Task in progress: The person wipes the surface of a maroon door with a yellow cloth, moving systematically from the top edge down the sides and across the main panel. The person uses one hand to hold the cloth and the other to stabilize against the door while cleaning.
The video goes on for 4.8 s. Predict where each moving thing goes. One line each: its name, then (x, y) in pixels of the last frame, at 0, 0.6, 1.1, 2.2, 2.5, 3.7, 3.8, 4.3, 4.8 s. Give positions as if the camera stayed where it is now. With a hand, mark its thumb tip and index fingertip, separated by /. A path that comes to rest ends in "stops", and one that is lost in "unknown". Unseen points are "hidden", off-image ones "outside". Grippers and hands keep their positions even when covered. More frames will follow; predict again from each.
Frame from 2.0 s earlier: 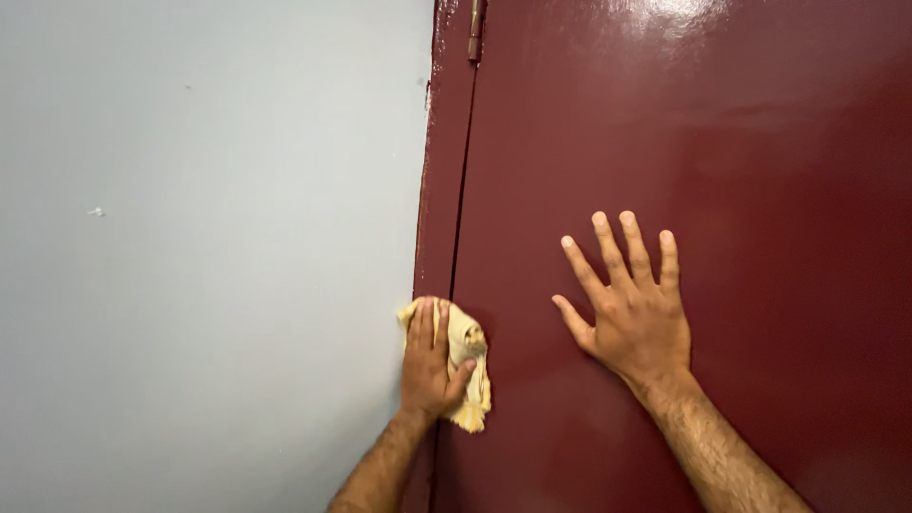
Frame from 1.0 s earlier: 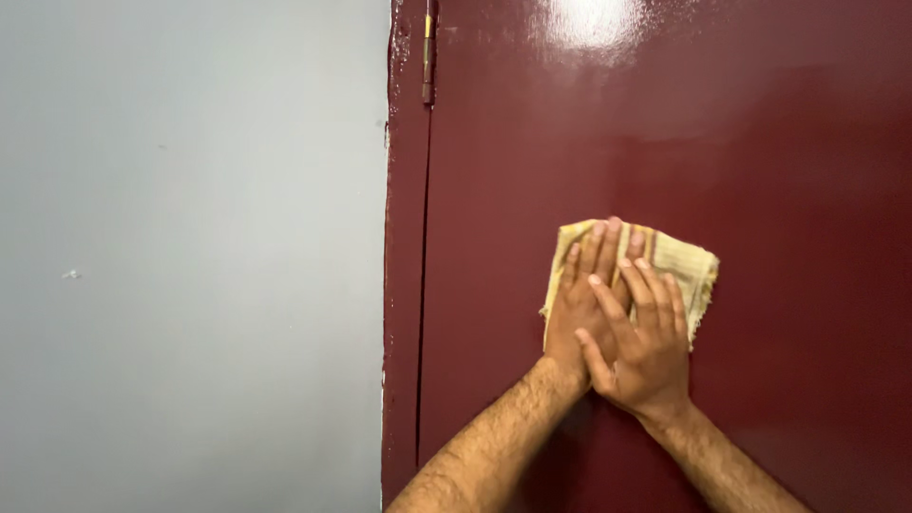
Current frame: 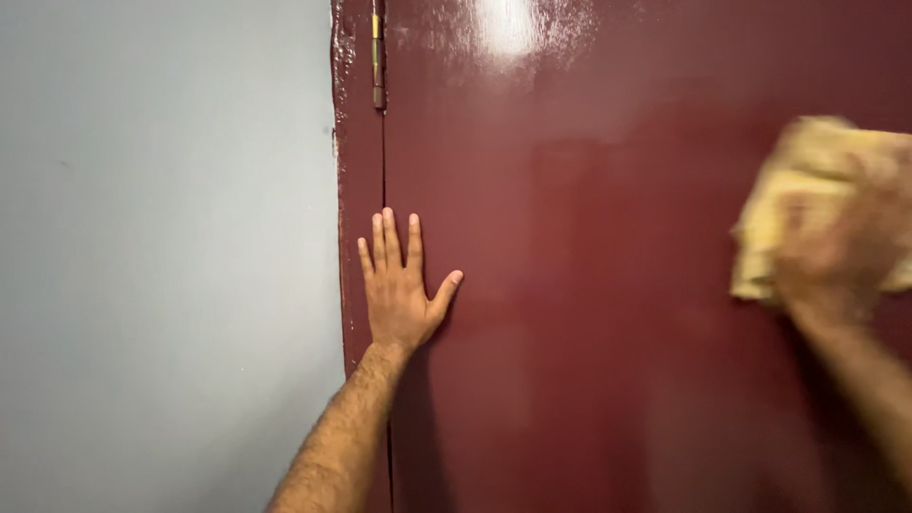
yellow cloth: (826, 211) (532, 354) (706, 203) (637, 264) (614, 377) (904, 215) (801, 225) (788, 340) (698, 330)
left hand: (457, 272)/(411, 216) (443, 280)/(413, 229) (444, 282)/(414, 231) (458, 294)/(415, 231) (458, 294)/(416, 233) unknown
right hand: (642, 201)/(681, 161) (496, 375)/(487, 325) (640, 210)/(684, 155) (584, 285)/(598, 229) (576, 426)/(546, 368) (812, 216)/(906, 155) (737, 238)/(806, 178) (731, 382)/(725, 311) (655, 369)/(659, 305)

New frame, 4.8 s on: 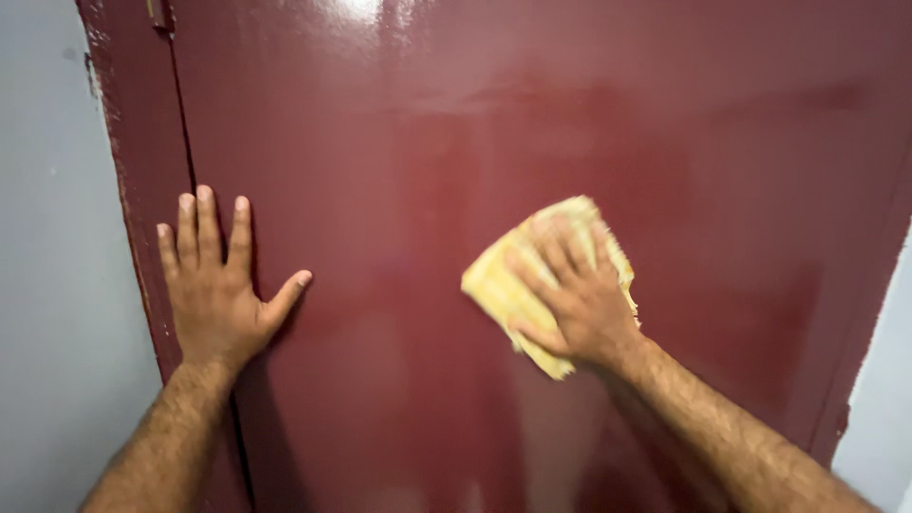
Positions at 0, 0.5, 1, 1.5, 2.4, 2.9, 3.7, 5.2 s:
yellow cloth: (553, 282) (763, 203) (704, 312) (690, 202) (750, 209) (860, 236) (836, 355) (828, 386)
left hand: (308, 275)/(241, 203) (457, 289)/(444, 210) (541, 269)/(528, 205) (540, 268)/(527, 204) (545, 272)/(527, 205) (546, 273)/(525, 207) (546, 271)/(525, 206) (525, 351)/(494, 295)
right hand: (519, 325)/(518, 261) (693, 213)/(754, 146) (633, 340)/(632, 275) (634, 224)/(665, 164) (670, 226)/(704, 163) (802, 238)/(859, 182) (791, 350)/(854, 310) (745, 404)/(800, 361)

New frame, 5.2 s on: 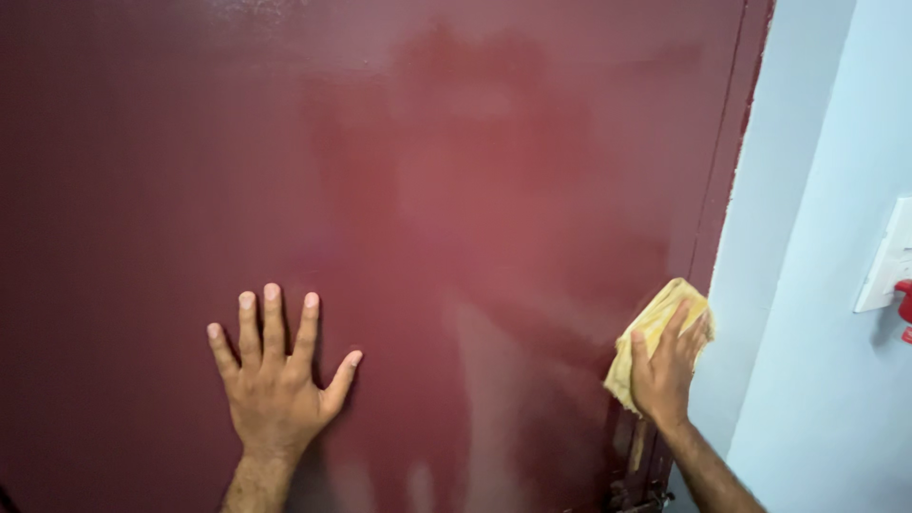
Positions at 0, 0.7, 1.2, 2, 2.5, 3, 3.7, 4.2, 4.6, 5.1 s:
yellow cloth: (658, 342) (606, 343) (483, 441) (528, 366) (500, 359) (570, 310) (627, 220) (487, 398) (604, 186) (505, 374)
right hand: (592, 368)/(637, 320) (569, 371)/(612, 318) (493, 427)/(511, 362) (492, 401)/(498, 341) (463, 371)/(471, 327) (499, 326)/(519, 283) (544, 222)/(569, 181) (455, 432)/(429, 401) (567, 186)/(605, 141) (471, 405)/(460, 353)

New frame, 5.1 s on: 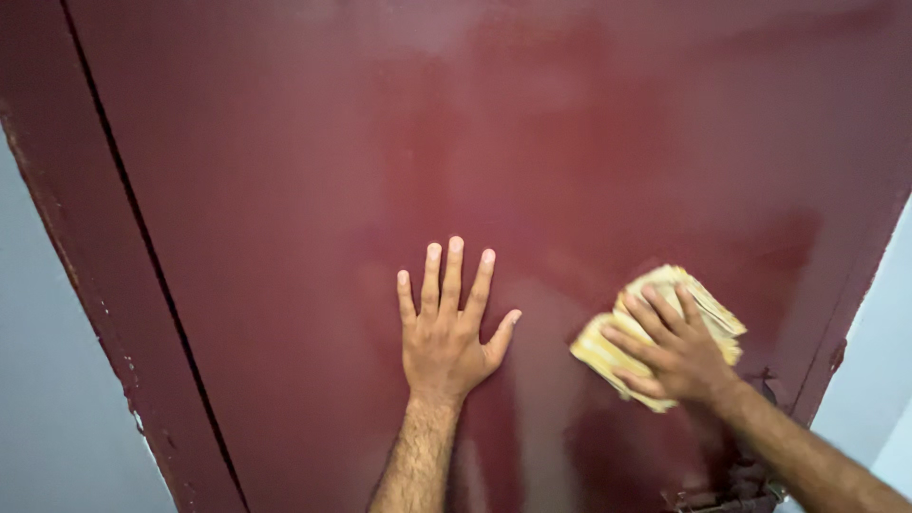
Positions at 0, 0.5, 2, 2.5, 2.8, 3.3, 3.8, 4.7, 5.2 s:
yellow cloth: (658, 336) (664, 213) (556, 225) (365, 395) (366, 418) (280, 390) (240, 441) (232, 480) (185, 326)
left hand: (516, 310)/(488, 253) (508, 305)/(489, 252) (334, 321)/(281, 271) (367, 400)/(338, 365) (390, 446)/(338, 414) (325, 344)/(222, 339) (276, 395)/(169, 396) (272, 433)/(173, 428) (239, 293)/(119, 260)
right hand: (616, 365)/(611, 314) (617, 208)/(676, 155) (494, 243)/(534, 179) (346, 439)/(310, 390) (380, 471)/(338, 442) (473, 303)/(456, 259) (477, 303)/(463, 255) (473, 302)/(481, 233) (475, 304)/(483, 235)

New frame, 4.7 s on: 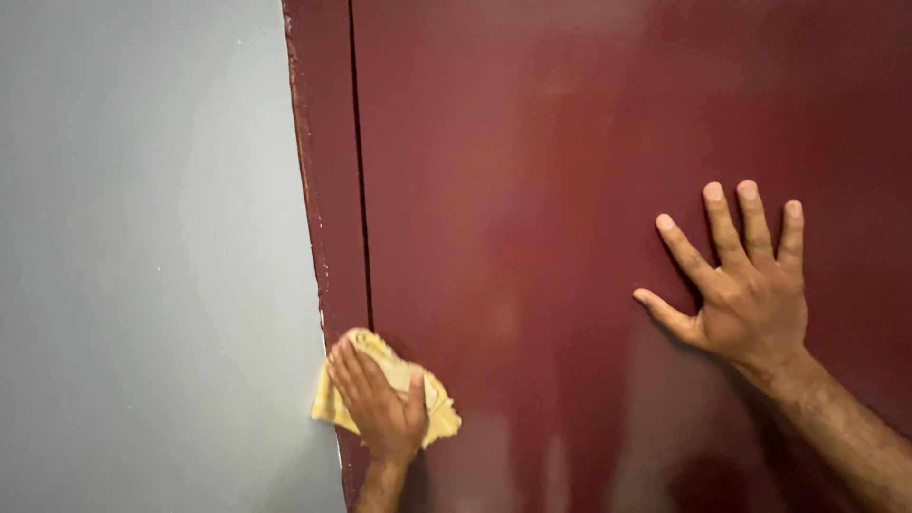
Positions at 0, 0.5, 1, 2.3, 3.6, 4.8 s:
yellow cloth: (383, 390) (378, 252) (385, 367) (378, 285) (401, 461) (382, 486)
left hand: (419, 364)/(350, 333) (422, 233)/(345, 187) (416, 342)/(347, 312) (429, 278)/(356, 219) (408, 440)/(354, 434) (389, 465)/(373, 444)
right hand: (636, 295)/(663, 222) (639, 297)/(666, 225) (637, 293)/(663, 222) (643, 293)/(666, 231) (648, 289)/(668, 229) (623, 353)/(604, 297)

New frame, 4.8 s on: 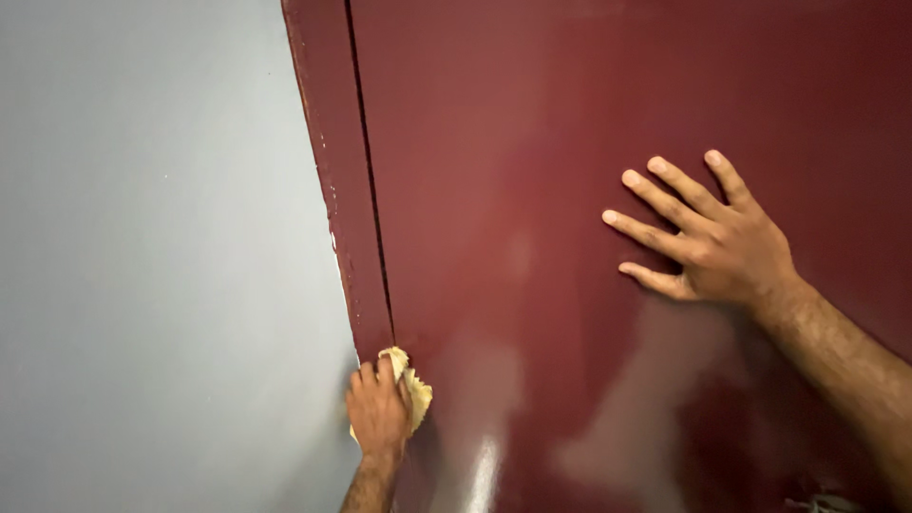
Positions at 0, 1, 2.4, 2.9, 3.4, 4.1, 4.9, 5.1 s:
yellow cloth: (396, 395) (426, 314) (403, 366) (417, 242) (424, 324) (529, 257) (582, 168) (542, 236)
left hand: (402, 377)/(386, 358) (447, 293)/(393, 261) (416, 363)/(380, 339) (454, 225)/(386, 190) (468, 321)/(428, 277) (580, 274)/(554, 209) (609, 181)/(615, 86) (564, 287)/(629, 237)
right hand: (626, 268)/(609, 212) (628, 262)/(614, 214) (621, 265)/(612, 210) (621, 263)/(611, 211) (614, 262)/(622, 199) (632, 244)/(626, 200) outside outside

